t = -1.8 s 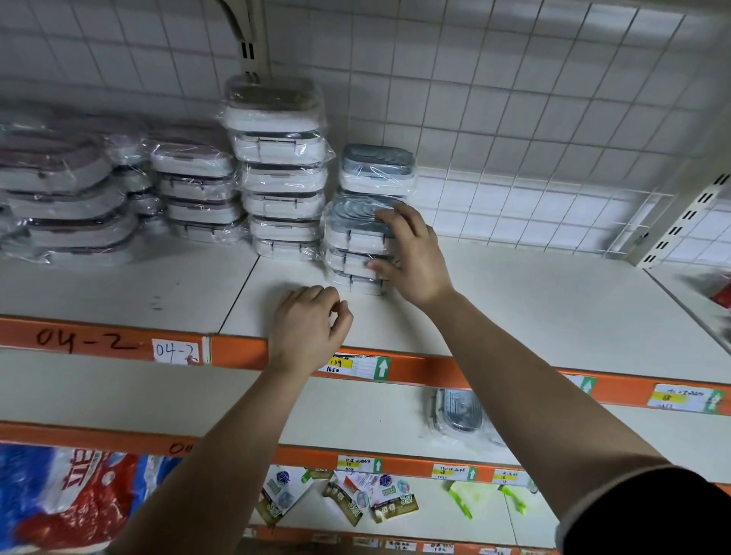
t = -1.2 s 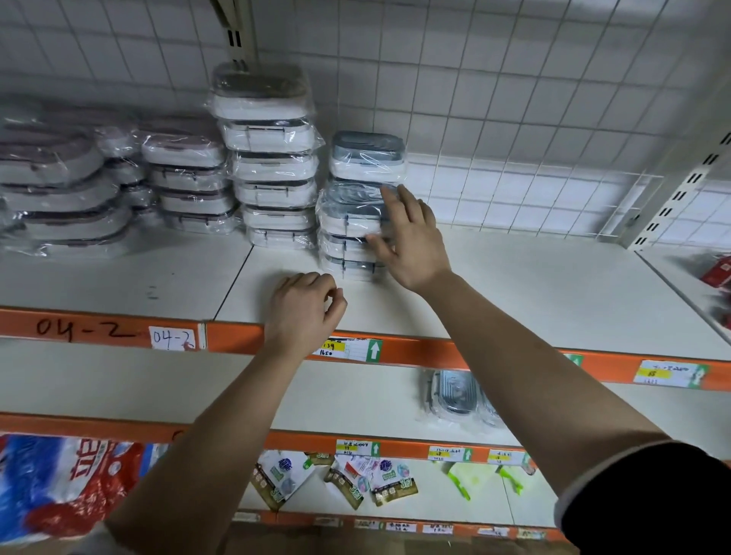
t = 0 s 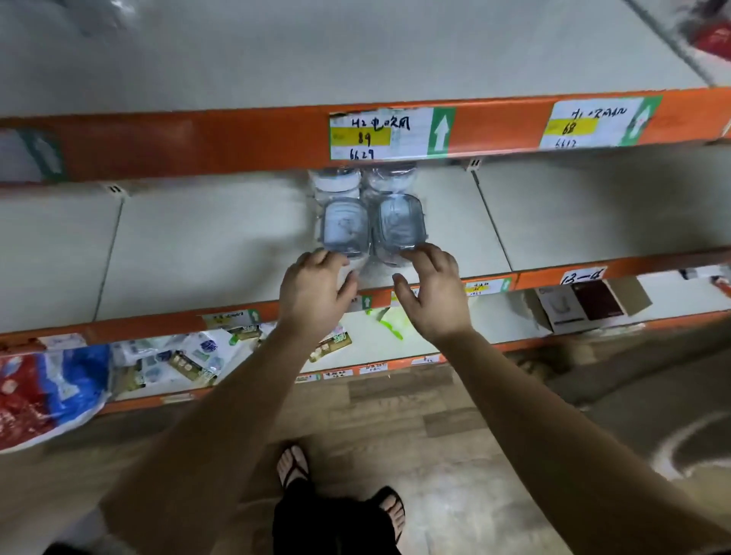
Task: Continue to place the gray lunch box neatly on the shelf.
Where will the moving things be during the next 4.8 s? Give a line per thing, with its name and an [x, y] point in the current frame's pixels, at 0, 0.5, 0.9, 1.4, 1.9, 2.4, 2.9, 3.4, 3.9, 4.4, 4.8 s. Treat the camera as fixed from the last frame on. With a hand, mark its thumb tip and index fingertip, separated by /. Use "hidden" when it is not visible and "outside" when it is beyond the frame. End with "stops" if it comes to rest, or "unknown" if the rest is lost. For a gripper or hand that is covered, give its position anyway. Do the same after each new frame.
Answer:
gray-lidded lunch box in plastic wrap: [345, 227] [344, 231] [337, 250] [341, 299] [252, 181] [165, 48] [177, 27] outside outside outside outside
gray-lidded lunch box in plastic wrap: [400, 224] [396, 224] [401, 238] [450, 278] [487, 142] [377, 22] [363, 9] outside outside outside [308, 2]
left hand: [350, 272]/[342, 266] [361, 256]/[345, 242] [349, 281]/[332, 270] [354, 351]/[328, 328] [261, 284]/[217, 226] [138, 66]/outside [204, 80]/outside outside outside outside outside
right hand: [399, 278]/[404, 256] [379, 243]/[401, 226] [392, 254]/[409, 243] [435, 317]/[465, 294] [485, 230]/[518, 175] [407, 47]/[405, 27] outside/[391, 16] outside outside [311, 4]/outside [294, 33]/outside

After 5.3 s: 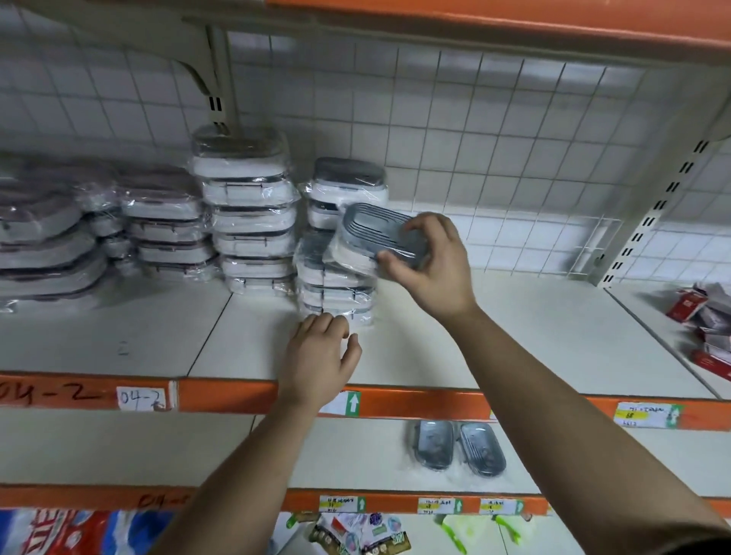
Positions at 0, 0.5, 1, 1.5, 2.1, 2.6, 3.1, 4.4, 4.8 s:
gray-lidded lunch box in plastic wrap: [378, 239] [331, 233] [351, 247] stops
gray-lidded lunch box in plastic wrap: [434, 444] [434, 444] [434, 444] [434, 444] [434, 444] [437, 442] [469, 486] [418, 348] [362, 205]
gray-lidded lunch box in plastic wrap: [482, 449] [482, 449] [482, 449] [482, 449] [482, 449] [482, 449] [530, 490] [493, 348] [475, 336]
left hand: [349, 335]/[338, 345] [347, 335]/[338, 345] [365, 342]/[356, 349] [483, 473]/[474, 475] [456, 483]/[440, 448] [447, 462]/[428, 444] [477, 525]/[449, 492] [445, 380]/[400, 331] [387, 223]/[352, 175]
right hand: [382, 254]/[401, 234] [340, 239]/[353, 217] [450, 296]/[454, 278] [553, 439]/[549, 427] [486, 483]/[488, 459] [474, 464]/[489, 455] [521, 515]/[535, 497] [525, 372]/[502, 348] [477, 347]/[488, 342]

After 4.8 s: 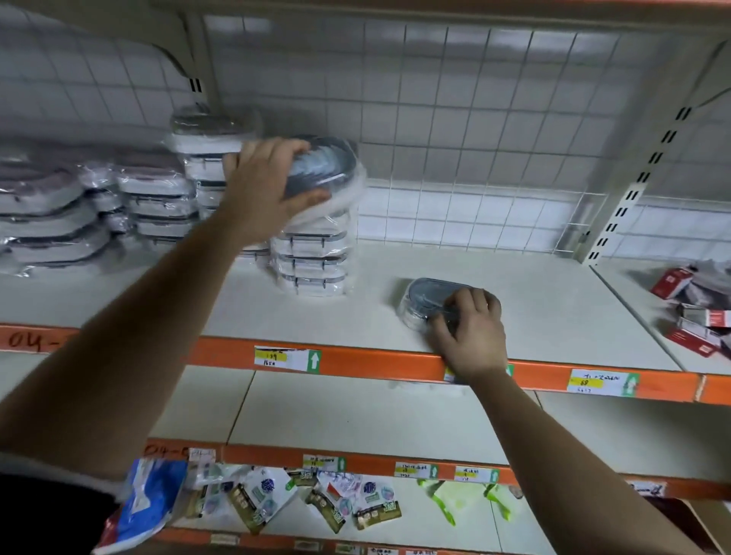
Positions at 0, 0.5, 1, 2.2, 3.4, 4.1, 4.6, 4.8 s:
gray-lidded lunch box in plastic wrap: [436, 304] [436, 304] [420, 289] [384, 246] [392, 256] stops
gray-lidded lunch box in plastic wrap: [431, 375] [431, 375] [431, 375] [431, 375] [431, 375] [431, 375] [428, 377] [431, 396]
gray-lidded lunch box in plastic wrap: [463, 371] [463, 371] [463, 371] [463, 371] [463, 371] [463, 371] [461, 375] [468, 398]
left hand: [332, 190]/[307, 146] [316, 185]/[326, 156] [380, 303]/[375, 308] [378, 321]/[367, 325] [438, 440]/[434, 420] [430, 366]/[422, 345] [429, 374]/[419, 363] [428, 401]/[416, 390]
right hand: [437, 315]/[448, 310] [437, 313]/[450, 311] [422, 295]/[430, 289] [398, 257]/[402, 255] [489, 447]/[488, 431] [448, 377]/[458, 350] [458, 378]/[468, 369] [464, 404]/[474, 396]

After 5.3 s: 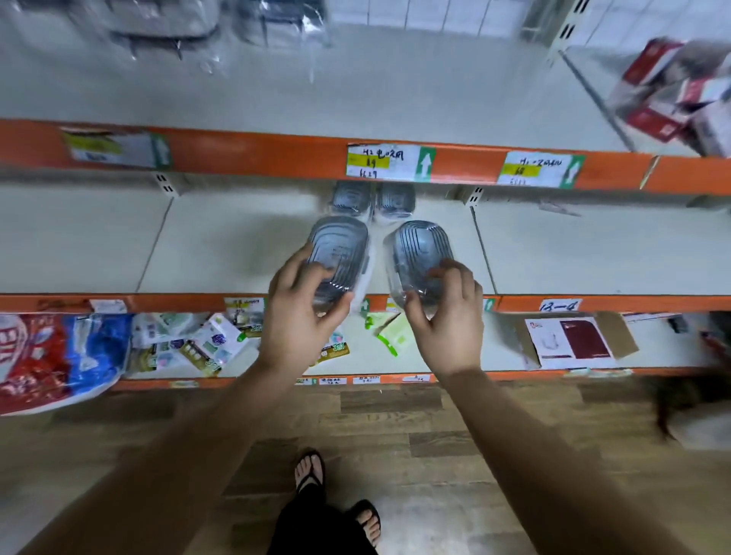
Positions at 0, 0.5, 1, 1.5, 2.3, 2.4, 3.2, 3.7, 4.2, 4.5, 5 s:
gray-lidded lunch box in plastic wrap: [338, 261] [276, 155] [260, 77] outside outside outside outside stops
gray-lidded lunch box in plastic wrap: [421, 262] [459, 172] [398, 75] [383, 33] [386, 44] [387, 48] outside outside outside stops
left hand: [348, 294]/[331, 279] [297, 230]/[272, 196] [302, 112]/[250, 83] outside outside outside [272, 72]/[268, 94] [273, 74]/[269, 94] [288, 93]/[278, 96] [342, 151]/[329, 157] [381, 283]/[374, 278]
right hand: [412, 294]/[429, 278] [453, 232]/[471, 197] [443, 132]/[420, 95] [384, 80]/[407, 74] [382, 91]/[402, 71] [381, 94]/[402, 74] outside outside [367, 29]/[373, 0] [448, 113]/[451, 112] [426, 273]/[425, 262]

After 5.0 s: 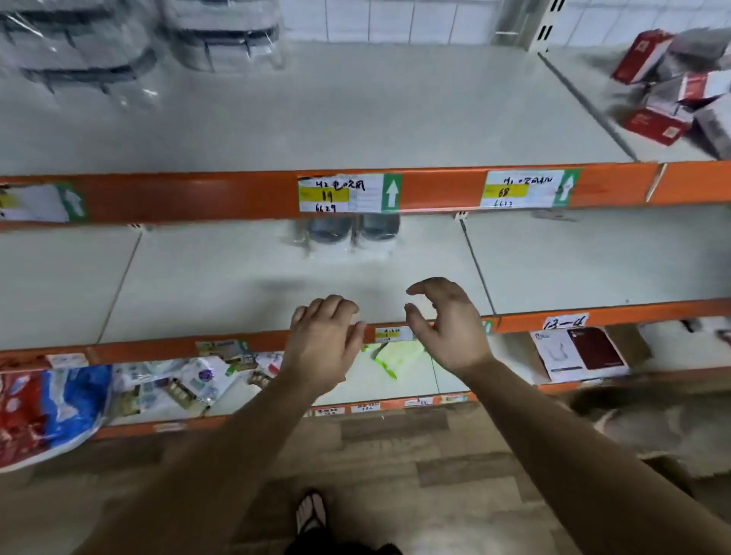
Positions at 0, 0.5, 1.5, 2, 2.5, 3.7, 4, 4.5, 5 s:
gray-lidded lunch box in plastic wrap: [330, 230] [330, 230] [335, 295] [341, 339] [266, 329] [359, 437] stops
gray-lidded lunch box in plastic wrap: [378, 228] [378, 228] [410, 293] [505, 334] [403, 131] [348, 109] [326, 87] outside outside
left hand: [360, 321]/[353, 314] [332, 255]/[325, 232] [341, 326]/[321, 307] [331, 406]/[303, 329] [204, 228]/[238, 172] [210, 183]/[218, 153] [179, 121]/[188, 126] [183, 112]/[188, 111] [191, 117]/[189, 111]
right hand: [410, 306]/[409, 292] [377, 256]/[385, 227] [404, 321]/[413, 293] [498, 384]/[501, 329] [425, 185]/[422, 151] [363, 135]/[381, 113] [336, 117]/[357, 80] outside outside

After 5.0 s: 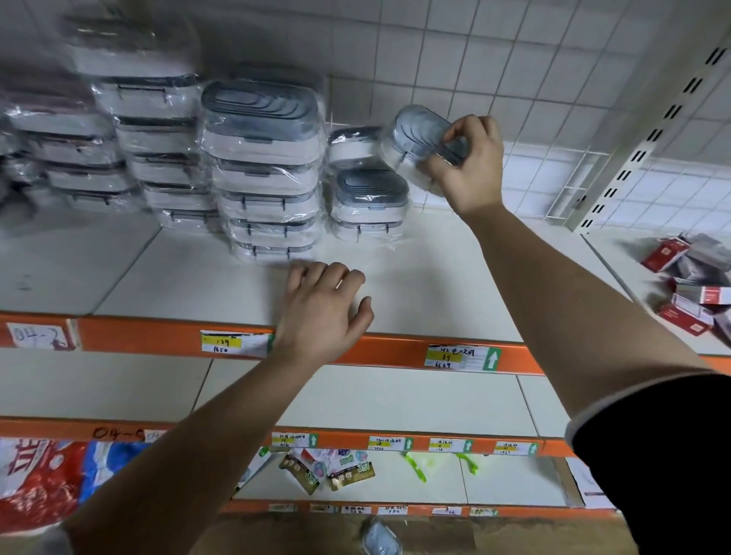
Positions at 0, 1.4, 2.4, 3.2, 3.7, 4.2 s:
gray-lidded lunch box in plastic wrap: [423, 145] [369, 137] hidden hidden hidden hidden
gray-lidded lunch box in plastic wrap: [405, 355] [405, 355] [405, 355] [405, 355] [405, 377] [425, 428]
gray-lidded lunch box in plastic wrap: [444, 355] [444, 355] [444, 355] [444, 355] [440, 375] [467, 426]
left hand: [362, 296]/[353, 285] [359, 299]/[352, 289] [422, 448]/[410, 427] [399, 370]/[398, 344] [401, 384]/[387, 372] [403, 433]/[391, 425]
right hand: [430, 162]/[443, 148] [400, 168]/[429, 130] [507, 437]/[502, 423] [418, 377]/[421, 349] [423, 383]/[439, 372] [451, 434]/[469, 421]

